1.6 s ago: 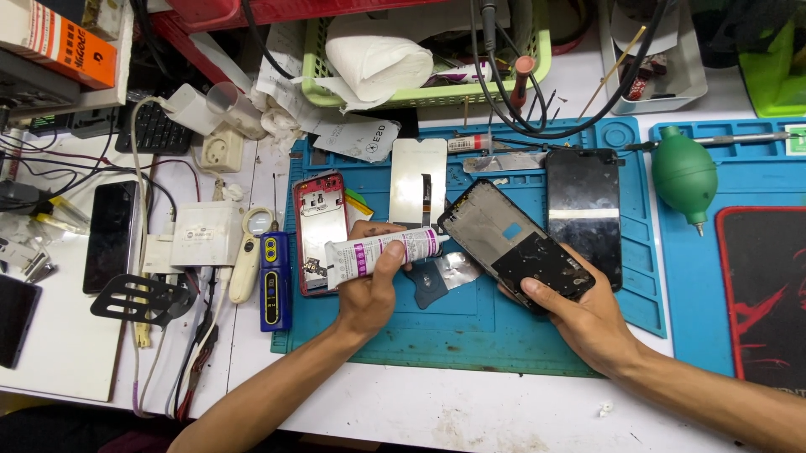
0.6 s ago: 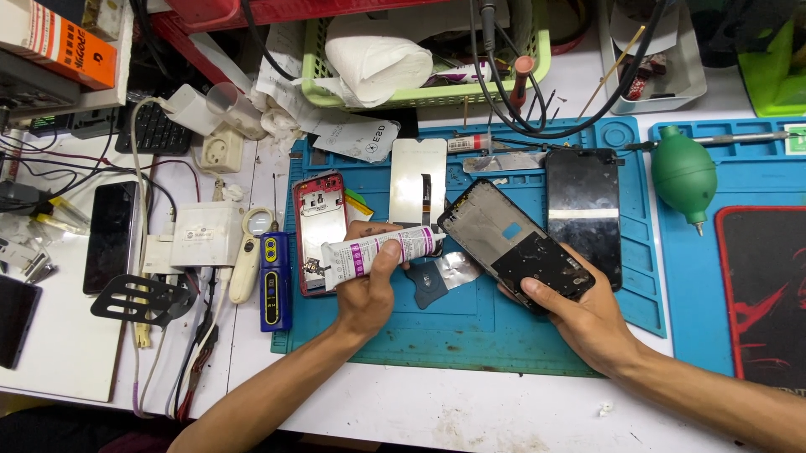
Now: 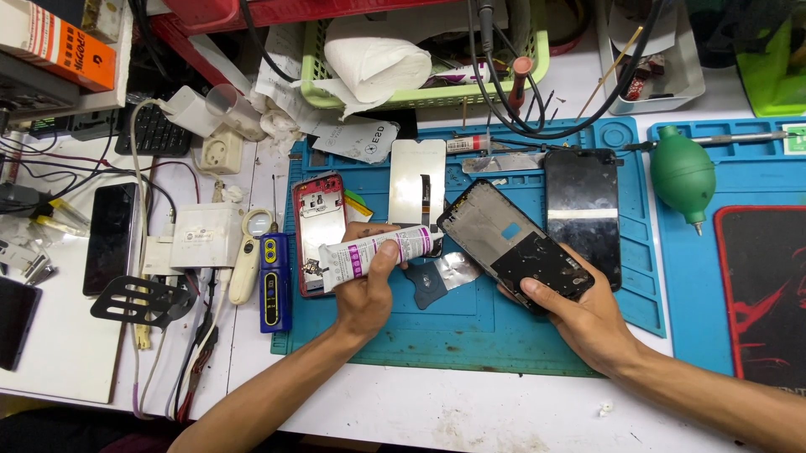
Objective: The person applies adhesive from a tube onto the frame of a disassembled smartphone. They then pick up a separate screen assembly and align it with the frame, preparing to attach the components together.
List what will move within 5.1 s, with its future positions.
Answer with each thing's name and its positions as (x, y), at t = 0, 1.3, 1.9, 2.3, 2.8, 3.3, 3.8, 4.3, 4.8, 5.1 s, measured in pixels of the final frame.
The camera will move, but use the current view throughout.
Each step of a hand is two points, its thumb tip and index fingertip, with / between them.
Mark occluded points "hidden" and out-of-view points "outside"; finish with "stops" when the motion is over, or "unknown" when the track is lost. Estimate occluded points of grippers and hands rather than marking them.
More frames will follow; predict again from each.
white and purple adhesive tube: (377, 252) (374, 253) (378, 254) (375, 254) (392, 262) (422, 284) stops
left hand: (391, 243)/(390, 236) (388, 242)/(391, 238) (391, 245)/(393, 235) (388, 243)/(389, 234) (408, 256)/(409, 244) (444, 284)/(447, 267) (445, 279)/(450, 266) (441, 276)/(448, 263) stops

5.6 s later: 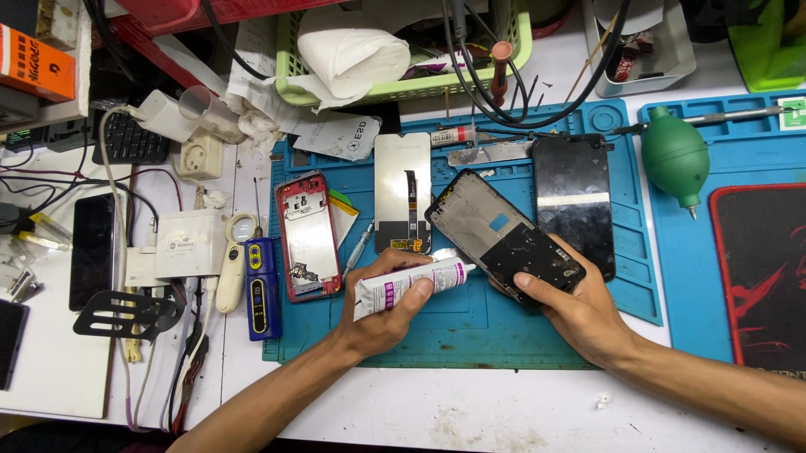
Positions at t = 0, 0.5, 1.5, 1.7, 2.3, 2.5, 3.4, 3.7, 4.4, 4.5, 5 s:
white and purple adhesive tube: (411, 284) (405, 281) (402, 281) (402, 283) (401, 282) (399, 280) (399, 280) (393, 277) stops
left hand: (429, 278)/(434, 262) (418, 275)/(426, 261) (414, 276)/(420, 260) (415, 274)/(420, 260) (414, 274)/(420, 259) (409, 271)/(415, 257) (410, 273)/(414, 257) (405, 268)/(408, 253) stops

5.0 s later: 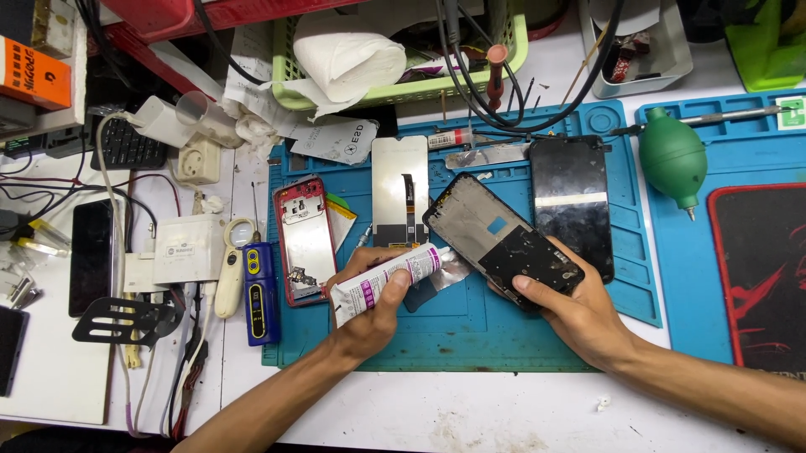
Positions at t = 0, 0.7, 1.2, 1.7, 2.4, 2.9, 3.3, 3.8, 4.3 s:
white and purple adhesive tube: (387, 281) (383, 278) (380, 276) (380, 276) (372, 273) (440, 325) (453, 331) stops
left hand: (399, 271)/(403, 256) (398, 269)/(400, 254) (395, 266)/(397, 251) (396, 266)/(398, 251) (386, 263)/(386, 249) (463, 337)/(463, 304) (469, 341)/(475, 312) stops

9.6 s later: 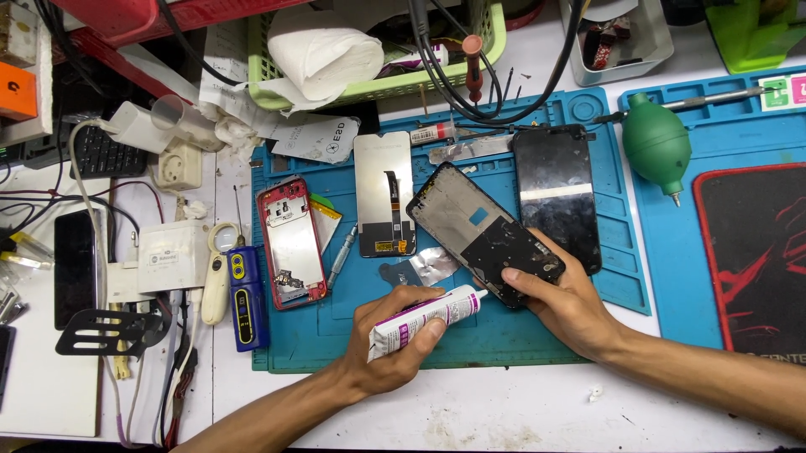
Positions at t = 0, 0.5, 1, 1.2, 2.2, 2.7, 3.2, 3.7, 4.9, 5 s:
left hand: (439, 326)/(440, 296) (444, 330)/(443, 296) (444, 331)/(445, 297) (440, 327)/(440, 295) (437, 324)/(437, 292) (436, 322)/(437, 292) (437, 321)/(438, 292) (433, 319)/(433, 291) stops

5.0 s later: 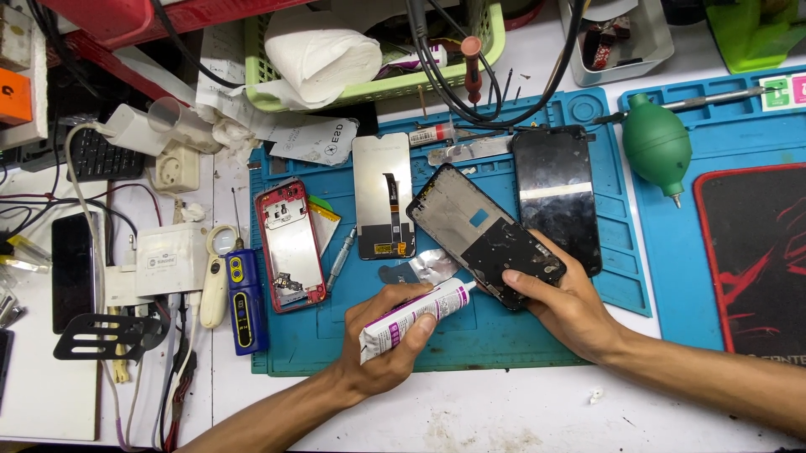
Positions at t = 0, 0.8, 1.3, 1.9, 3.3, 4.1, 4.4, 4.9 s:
white and purple adhesive tube: (414, 317) (420, 320) (409, 312) (406, 309) (413, 315) (430, 329) (440, 338) (449, 349)
left hand: (428, 319)/(428, 291) (434, 324)/(434, 294) (422, 314)/(422, 287) (420, 311)/(418, 284) (426, 319)/(428, 289) (446, 340)/(449, 305) (456, 352)/(461, 316) (466, 367)/(474, 327)

